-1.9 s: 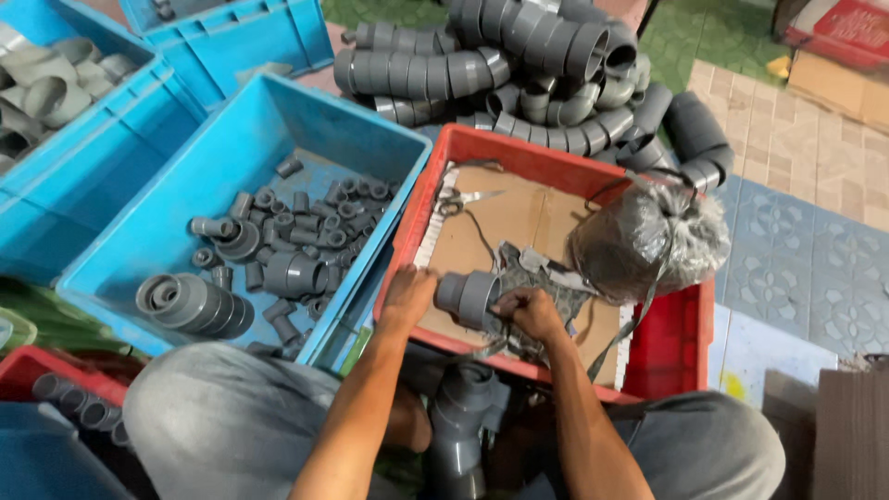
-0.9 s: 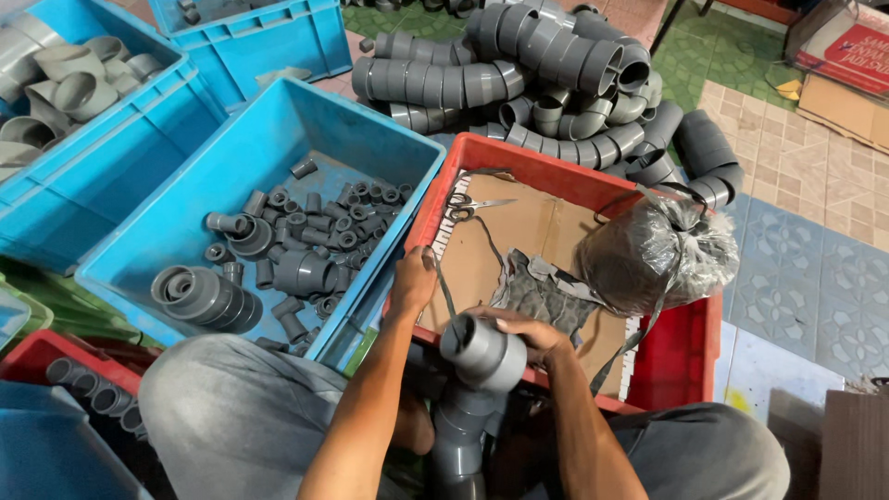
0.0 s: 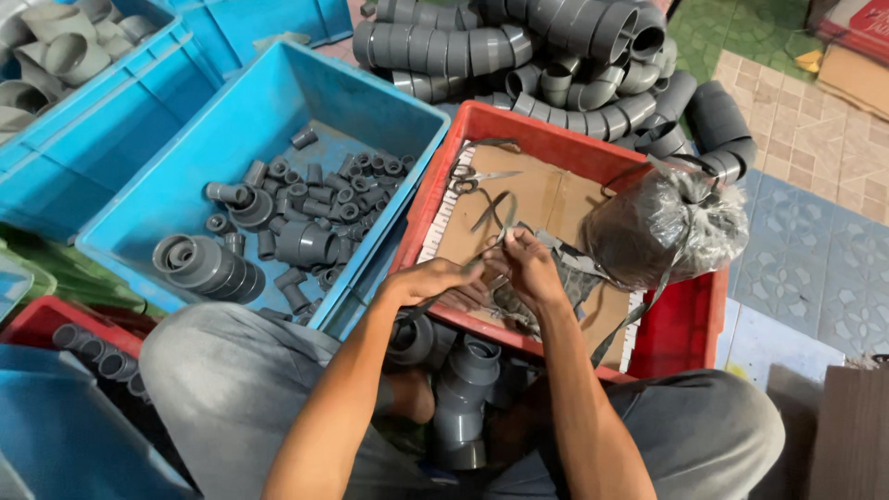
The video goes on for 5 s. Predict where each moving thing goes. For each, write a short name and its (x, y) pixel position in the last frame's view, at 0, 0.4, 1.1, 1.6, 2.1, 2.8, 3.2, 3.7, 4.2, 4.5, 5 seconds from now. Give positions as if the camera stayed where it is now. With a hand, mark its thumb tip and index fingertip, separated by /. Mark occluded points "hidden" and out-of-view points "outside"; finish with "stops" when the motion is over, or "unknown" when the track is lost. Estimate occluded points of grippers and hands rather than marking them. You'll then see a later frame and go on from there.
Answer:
gray PVC reducer fitting: (411, 337) (415, 338) (407, 377) (435, 369) (431, 357) stops
gray PVC reducer fitting: (299, 243) (299, 243) (299, 243) (299, 243) (299, 243) (299, 243) (299, 243) (299, 243) (299, 243) (330, 246) hidden
gray plastic tying string: (497, 239) (441, 247) (424, 296) (428, 248) (467, 273) (462, 249) (441, 275) (414, 269) (364, 247) (409, 242) (409, 242)
strung bundle of gray PVC fittings: (463, 400) (463, 400) (463, 400) (463, 400) (463, 418) (454, 414) (450, 402) stops
left hand: (490, 284)/(492, 294) (447, 256)/(458, 277) (437, 259)/(448, 282) (441, 254)/(448, 273) (462, 301)/(467, 306) (462, 305)/(458, 302) (433, 294)/(435, 298) (424, 278)/(419, 277) (358, 243)/(362, 245) (327, 256)/(313, 242) (317, 268)/(302, 229)
right hand: (507, 239)/(502, 241) (449, 321)/(436, 299) (440, 394)/(436, 403) (457, 333)/(456, 346) (475, 252)/(469, 267) (446, 269)/(449, 283) (446, 268)/(455, 283) (429, 267)/(437, 260) (381, 245)/(384, 237) (337, 237)/(337, 219) (311, 260)/(327, 247)

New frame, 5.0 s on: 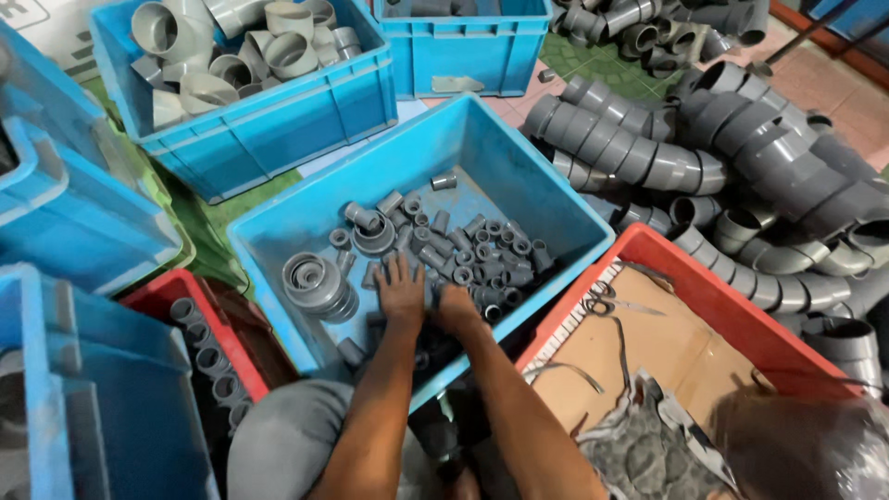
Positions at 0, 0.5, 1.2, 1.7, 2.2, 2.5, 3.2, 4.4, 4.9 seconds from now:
gray PVC reducer fitting: hidden hidden (443, 313) (445, 324) (495, 304) (547, 331) (597, 368) (587, 371) (591, 375)
gray plastic tying string: (563, 369) (563, 369) (563, 369) (563, 369) (563, 369) (563, 369) hidden (626, 457) (615, 470)
left hand: (421, 317)/(421, 272) (423, 289)/(427, 273) (432, 325)/(440, 300) (430, 339)/(427, 331) (515, 366)/(486, 296) (559, 402)/(542, 329) (643, 420)/(582, 376) (614, 369)/(550, 354) (571, 386)/(607, 365)
right hand: (421, 311)/(439, 301) (408, 314)/(417, 312) (442, 345)/(452, 323) (453, 359)/(451, 322) (499, 328)/(512, 300) (561, 330)/(564, 325) (602, 370)/(592, 372) (623, 464)/(620, 474) (639, 459)/(630, 463)

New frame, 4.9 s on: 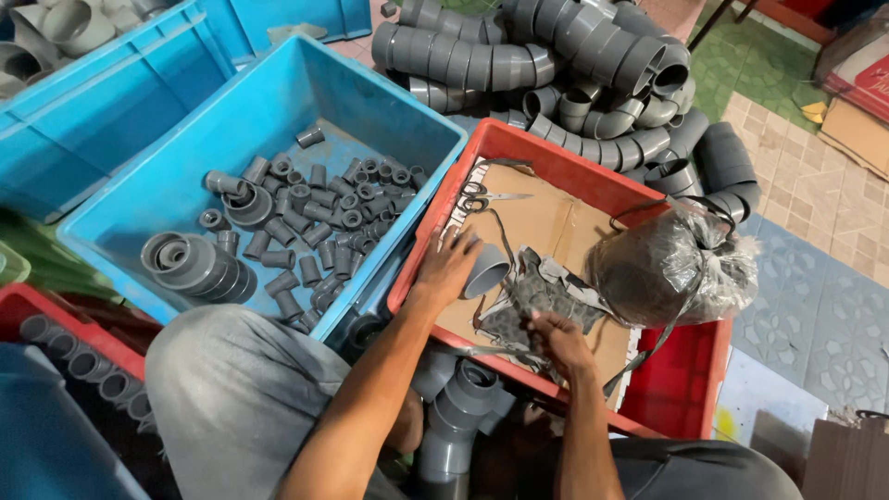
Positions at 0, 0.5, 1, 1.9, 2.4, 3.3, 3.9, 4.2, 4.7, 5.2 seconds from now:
gray PVC reducer fitting: (481, 269) (489, 266) (470, 302) (469, 296) (466, 278) (468, 271) (469, 275) (477, 275) (461, 287) (438, 328)
gray plastic tying string: (507, 333) (513, 328) (509, 328) (509, 316) (493, 358) (471, 333) (470, 338) (458, 329) (493, 245) (552, 306)
left hand: (459, 280)/(484, 252) (460, 307)/(481, 248) (453, 344)/(489, 281) (439, 316)/(477, 267) (425, 282)/(436, 268) (433, 289)/(438, 262) (438, 274)/(437, 268) (450, 238)/(454, 240) (503, 212)/(504, 220) (482, 294)/(481, 314)
right hand: (533, 323)/(528, 330) (530, 323)/(527, 319) (530, 344)/(525, 340) (506, 323)/(507, 327) (489, 308)/(491, 306) (484, 301)/(487, 287) (495, 299)/(488, 287) (476, 277)/(506, 242) (476, 274)/(483, 276) (523, 244)/(510, 245)

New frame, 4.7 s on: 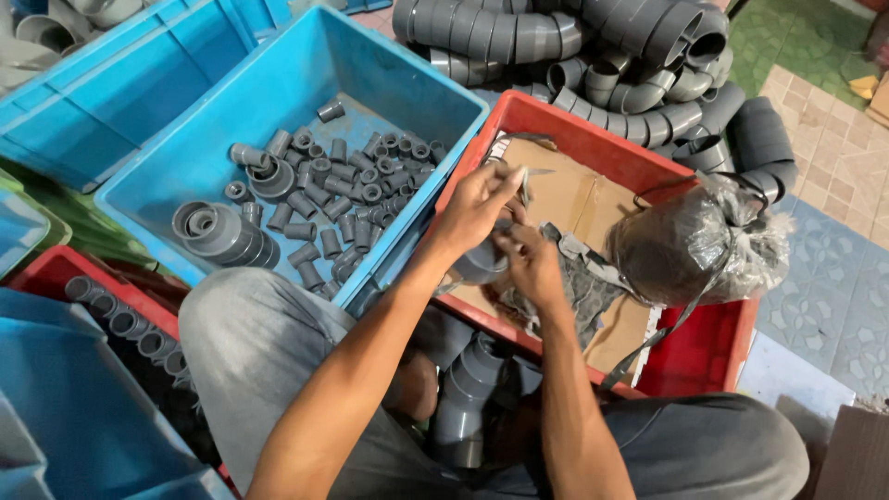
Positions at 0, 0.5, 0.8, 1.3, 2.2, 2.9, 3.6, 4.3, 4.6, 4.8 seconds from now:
gray PVC reducer fitting: (442, 337) (442, 337) (442, 337) hidden hidden hidden (445, 375) (447, 368) stops
gray PVC reducer fitting: (481, 260) (457, 297) (444, 300) (425, 346) (436, 342) (454, 359) (418, 344) stops
gray plastic tying string: (520, 194) (585, 197) (551, 179) (469, 269) (467, 255) (469, 267) (482, 215) (503, 246) stops
left hand: (525, 182)/(527, 190) (502, 263)/(501, 284) (524, 222)/(528, 285) (514, 242)/(536, 255) (481, 274)/(478, 280) (481, 275)/(477, 275) (485, 257)/(484, 264) (498, 279)/(493, 289) (497, 274)/(493, 287) (489, 265)/(486, 276)
right hand: (496, 247)/(503, 249) (545, 213)/(532, 215) (490, 305)/(491, 288) (451, 347)/(478, 361) (447, 350)/(451, 323) (454, 316)/(444, 318) (431, 323)/(433, 306) (452, 322)/(454, 307) (448, 309)/(449, 303) (448, 307)/(451, 300)

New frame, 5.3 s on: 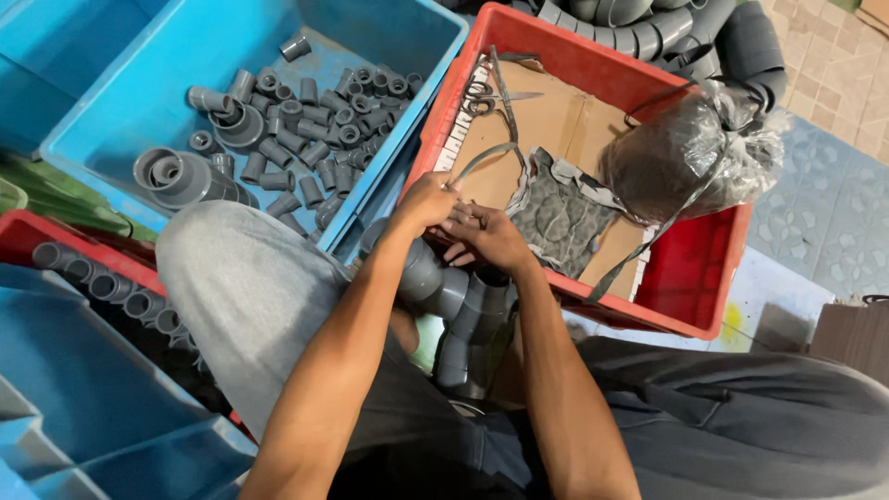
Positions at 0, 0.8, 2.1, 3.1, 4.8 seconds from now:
gray PVC reducer fitting: (415, 272) (418, 273) (414, 278) (383, 259) (383, 259)
gray PVC reducer fitting: (168, 175) (168, 175) (168, 175) (168, 175) (207, 195)
stack of nested gray PVC reducers: (219, 193) (219, 193) (219, 193) (219, 193) (269, 215)
gray plastic tying string: (479, 160) (474, 158) (461, 157) (468, 158) (491, 127)
left hand: (472, 204)/(473, 211) (475, 198)/(475, 209) (472, 192)/(463, 192) (420, 167)/(419, 172) (237, 236)/(243, 232)
right hand: (439, 232)/(446, 231) (444, 229)/(446, 225) (459, 221)/(454, 226) (478, 100)/(472, 124) (186, 131)/(189, 120)

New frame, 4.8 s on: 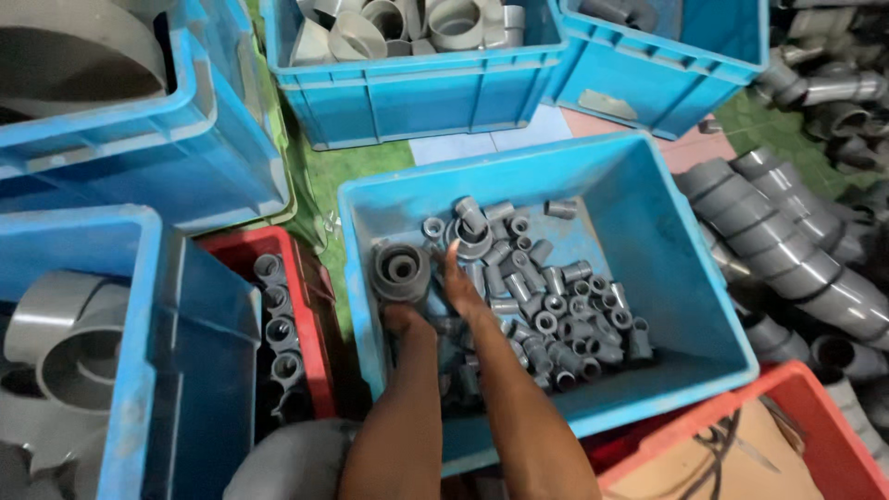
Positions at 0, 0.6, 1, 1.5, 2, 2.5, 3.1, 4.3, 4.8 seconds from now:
gray PVC reducer fitting: (401, 271) (449, 305) (500, 395) (531, 411) outside outside outside outside outside
stack of nested gray PVC reducers: (425, 307) (444, 343) (445, 319) (448, 318) (459, 317) stops
gray plastic tying string: (720, 451) (720, 451) (720, 451) (720, 451) (720, 451) (709, 479) outside outside outside
left hand: (391, 314)/(397, 311) (415, 292)/(423, 292) (463, 331)/(437, 333) (493, 350)/(492, 355) outside/(622, 405) outside outside outside outside
right hand: (444, 254)/(449, 236) (454, 268)/(437, 288) (470, 344)/(471, 348) (500, 370)/(521, 363) (662, 450)/(623, 439) outside outside outside outside

